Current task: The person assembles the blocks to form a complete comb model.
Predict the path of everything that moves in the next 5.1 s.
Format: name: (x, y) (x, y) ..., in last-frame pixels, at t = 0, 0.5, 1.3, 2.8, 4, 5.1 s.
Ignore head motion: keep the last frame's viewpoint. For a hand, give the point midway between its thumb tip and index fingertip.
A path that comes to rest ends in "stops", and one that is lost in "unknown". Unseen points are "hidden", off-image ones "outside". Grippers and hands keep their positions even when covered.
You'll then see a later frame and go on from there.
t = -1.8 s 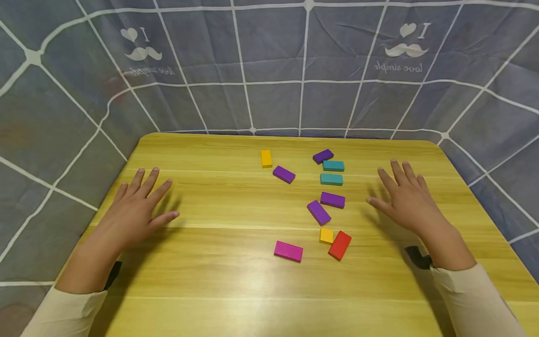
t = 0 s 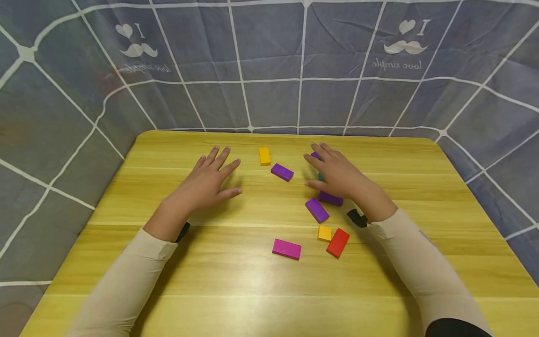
left hand: (238, 177) (251, 167) (261, 159) (262, 157) unknown
right hand: (304, 171) (294, 166) (281, 163) (276, 170) (275, 172) (274, 177)

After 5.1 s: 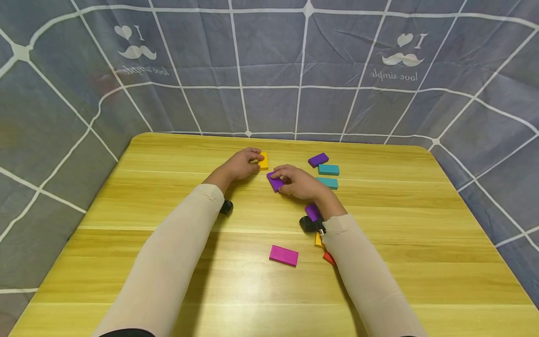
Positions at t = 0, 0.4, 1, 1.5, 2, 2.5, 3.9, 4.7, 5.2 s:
purple rectangular block: (276, 182) (274, 182) (270, 181) (267, 181) stops

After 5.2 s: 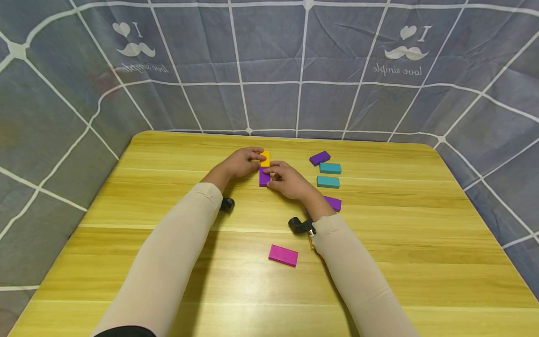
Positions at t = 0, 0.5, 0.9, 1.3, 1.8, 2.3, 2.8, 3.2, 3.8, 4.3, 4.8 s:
right hand: (262, 177) (263, 178) (263, 178) (263, 178) (267, 169) (267, 170) (267, 170) (266, 170) (266, 165) (280, 164) (308, 176)

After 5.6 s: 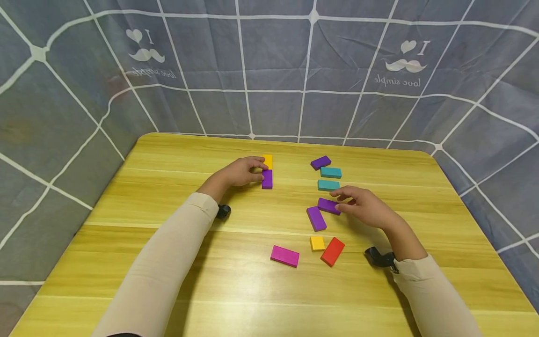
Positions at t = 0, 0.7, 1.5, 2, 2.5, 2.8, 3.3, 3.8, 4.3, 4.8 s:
right hand: (331, 202) (328, 207) (327, 208) (326, 207) (326, 206) (326, 205) (324, 207) (322, 208) stops

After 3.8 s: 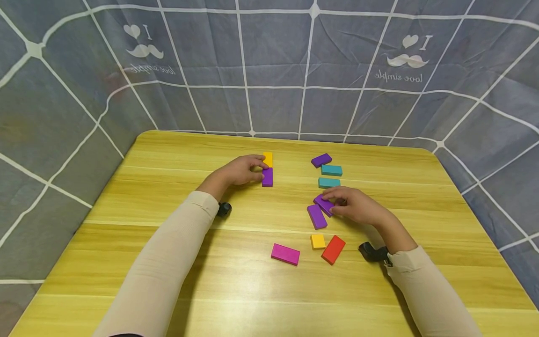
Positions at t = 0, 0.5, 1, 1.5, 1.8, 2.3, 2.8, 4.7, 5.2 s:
purple rectangular block: (324, 205) (324, 204) (323, 206) (322, 206) (321, 206) (321, 206) (321, 205) (299, 181) (285, 179)
right hand: (324, 205) (322, 206) (323, 209) (322, 211) (321, 213) (320, 211) (320, 211) (297, 185) (282, 183)

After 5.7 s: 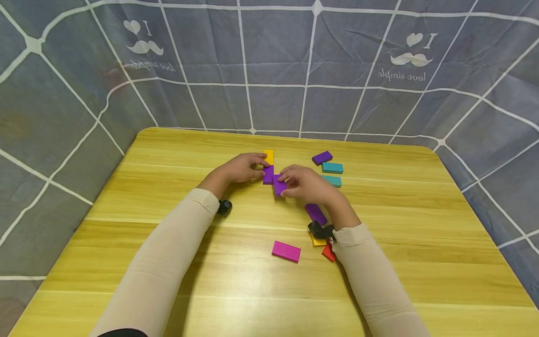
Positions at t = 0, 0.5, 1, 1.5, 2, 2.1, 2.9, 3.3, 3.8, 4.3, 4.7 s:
purple rectangular block: (280, 185) (274, 190) (271, 192) stops
right hand: (277, 188) (271, 194) (267, 196) (265, 198) (265, 201) (265, 201) (268, 200) (268, 199) (267, 195) stops

